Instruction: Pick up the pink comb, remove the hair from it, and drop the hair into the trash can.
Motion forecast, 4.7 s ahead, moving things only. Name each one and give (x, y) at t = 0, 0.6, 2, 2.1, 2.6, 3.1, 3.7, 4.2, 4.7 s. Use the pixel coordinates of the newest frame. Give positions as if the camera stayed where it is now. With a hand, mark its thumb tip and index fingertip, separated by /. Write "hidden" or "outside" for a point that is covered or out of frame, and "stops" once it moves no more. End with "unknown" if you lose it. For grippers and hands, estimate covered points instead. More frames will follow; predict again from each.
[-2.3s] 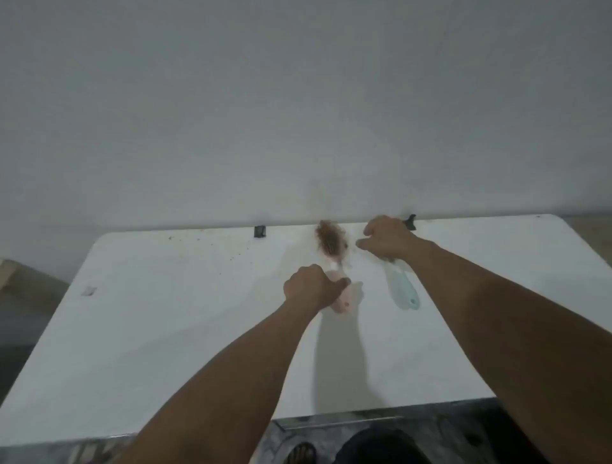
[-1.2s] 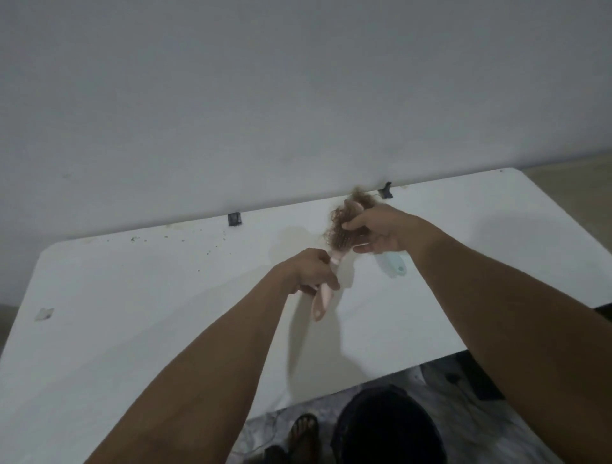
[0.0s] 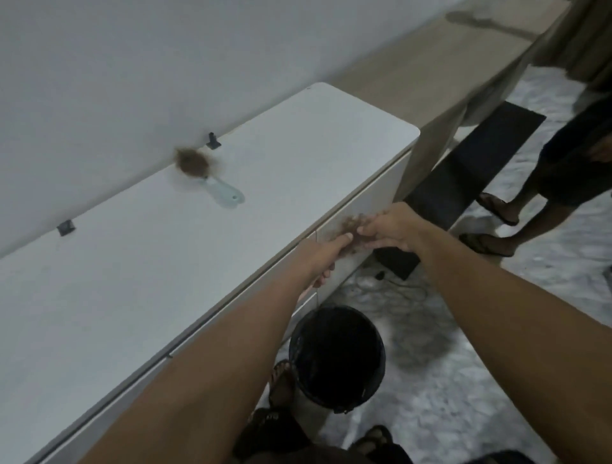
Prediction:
pink comb: (335, 257) (348, 290) (335, 343) (334, 342) (325, 341) (330, 337) (337, 334) stops
brown hair clump: (356, 232) (367, 272) (343, 352) (343, 350) (337, 342) (340, 336) stops
left hand: (354, 233)/(337, 260) (367, 281)/(358, 293) (342, 351)/(339, 351) (342, 347)/(336, 349) (342, 334)/(331, 347) (343, 331)/(336, 338) (346, 336)/(339, 339) (345, 336)/(334, 341) (343, 335)/(332, 340)
right hand: (358, 233)/(358, 227) (379, 276)/(380, 270) (349, 348)/(350, 342) (351, 344)/(350, 340) (347, 340)/(352, 336) (344, 340)/(352, 332) (352, 337)/(357, 335) (361, 333)/(360, 330) (355, 334)/(353, 322)

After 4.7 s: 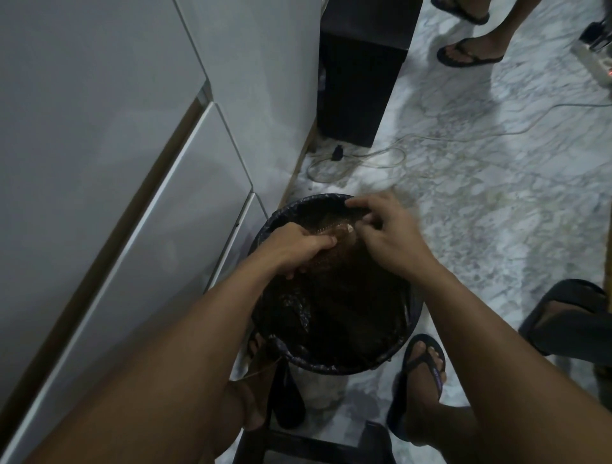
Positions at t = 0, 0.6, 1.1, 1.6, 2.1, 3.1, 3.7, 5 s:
pink comb: (327, 244) (325, 242) (315, 226) (315, 218) (305, 213) (313, 215) (295, 201) (310, 204)
brown hair clump: (342, 243) (348, 244) (344, 235) (334, 236) (337, 235) (333, 234) (330, 233) (337, 230)
left hand: (337, 237)/(318, 257) (332, 244)/(314, 262) (324, 230)/(302, 250) (332, 226)/(311, 242) (322, 218)/(304, 229) (326, 227)/(320, 225) (318, 194)/(293, 226) (327, 198)/(315, 220)
right hand: (360, 223)/(346, 203) (382, 228)/(369, 219) (393, 218)/(379, 211) (342, 239)/(343, 220) (362, 258)/(353, 238) (340, 256)/(340, 243) (362, 250)/(358, 263) (345, 261)/(339, 237)

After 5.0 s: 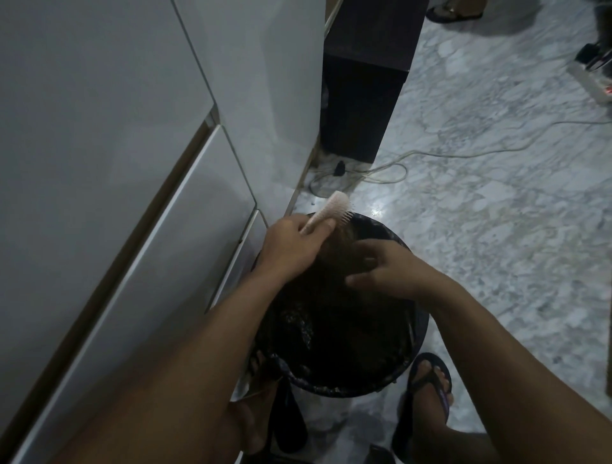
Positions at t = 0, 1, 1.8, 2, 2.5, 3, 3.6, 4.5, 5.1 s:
pink comb: (314, 222) (306, 221) (322, 212) (308, 206) (285, 194) (308, 208) (310, 209) (306, 219) (303, 215)
brown hair clump: (340, 249) (336, 244) (346, 242) (334, 236) (327, 237) (334, 237) (337, 236) (348, 241) (340, 237)
left hand: (331, 217)/(318, 238) (328, 212)/(310, 241) (346, 209)/(322, 235) (333, 203)/(310, 230) (302, 185)/(286, 218) (328, 207)/(318, 223) (329, 204)/(323, 221) (321, 224)/(313, 226) (324, 215)/(307, 223)
right hand: (349, 280)/(343, 255) (350, 255)/(355, 231) (342, 266)/(346, 225) (345, 250)/(339, 264) (351, 261)/(357, 278) (343, 234)/(341, 252) (347, 244)/(347, 221) (381, 230)/(380, 235) (354, 242)/(357, 241)

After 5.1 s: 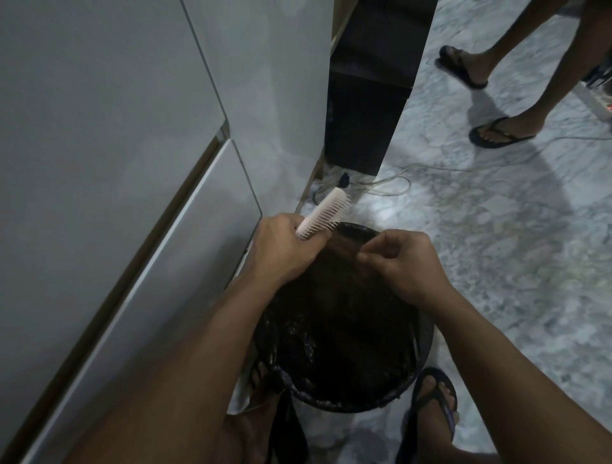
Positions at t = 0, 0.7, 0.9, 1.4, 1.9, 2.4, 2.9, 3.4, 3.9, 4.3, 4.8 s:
pink comb: (308, 227) (320, 227) (300, 218) (300, 224) (315, 257) (312, 243) (316, 246) (322, 260) (299, 261) (309, 268) (303, 263)
brown hair clump: (344, 250) (340, 260) (336, 247) (336, 256) (338, 254) (358, 253) (349, 264) hidden hidden hidden hidden
left hand: (329, 227)/(312, 235) (343, 229)/(331, 222) (321, 215)/(306, 217) (321, 221)/(307, 221) (318, 252)/(330, 252) (316, 231)/(322, 223) (322, 237)/(327, 227) (323, 250)/(332, 240) (297, 248)/(304, 244) (311, 255)/(319, 248) (306, 249)/(310, 239)
right hand: (358, 255)/(361, 253) (344, 274)/(334, 276) (353, 255)/(349, 275) (349, 270)/(359, 293) (342, 263)/(338, 244) (363, 252)/(356, 270) (355, 281)/(351, 243) (350, 269)/(342, 239) (381, 313)/(379, 315) (321, 286)/(312, 253) (362, 311)/(351, 304)

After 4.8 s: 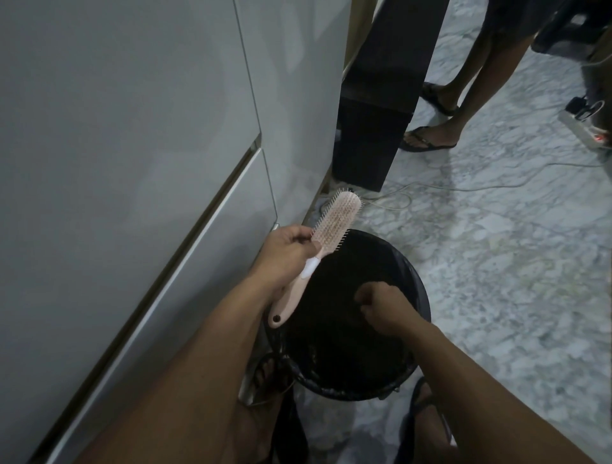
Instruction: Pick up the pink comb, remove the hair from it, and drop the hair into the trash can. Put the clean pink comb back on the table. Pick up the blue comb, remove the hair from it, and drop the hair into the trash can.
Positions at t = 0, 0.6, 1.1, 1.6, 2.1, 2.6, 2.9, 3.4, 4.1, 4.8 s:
pink comb: (316, 256) (349, 233) (392, 131) outside outside outside outside outside outside outside
left hand: (319, 245)/(323, 236) (345, 227)/(340, 221) (397, 92)/(391, 37) unknown
right hand: (365, 307)/(355, 301) (353, 266)/(353, 238) (424, 163)/(420, 137) unknown

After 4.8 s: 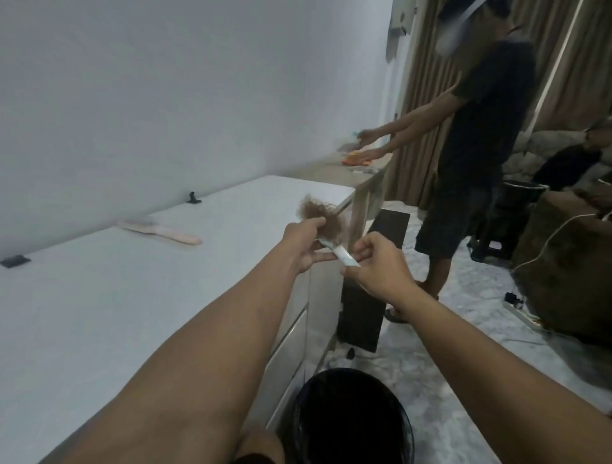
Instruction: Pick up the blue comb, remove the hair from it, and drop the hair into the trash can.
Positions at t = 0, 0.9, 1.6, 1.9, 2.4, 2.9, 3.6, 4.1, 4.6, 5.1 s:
light blue comb: (338, 251) (334, 378) (341, 388) (332, 395) (336, 392) stops
brown hair clump: (322, 218) (354, 354) (359, 395) (343, 401) (355, 402) (346, 406) (345, 407) (349, 406) (353, 404) (360, 400)
left hand: (325, 225)/(329, 228) (354, 342)/(358, 353) (350, 386)/(350, 390) (346, 382)/(345, 399) (345, 394)/(340, 395) (347, 396)/(341, 398) (343, 397)/(342, 401) (342, 397)/(338, 400) (342, 396)/(339, 397) (343, 394)/(339, 394)
right hand: (339, 268)/(353, 250) (369, 342)/(373, 327) (380, 385)/(376, 383) (359, 394)/(356, 380) (372, 389)/(368, 387) (359, 394)/(355, 389) (356, 400)/(350, 390) (369, 397)/(361, 383) (369, 392)/(364, 388) (383, 389)/(379, 386)

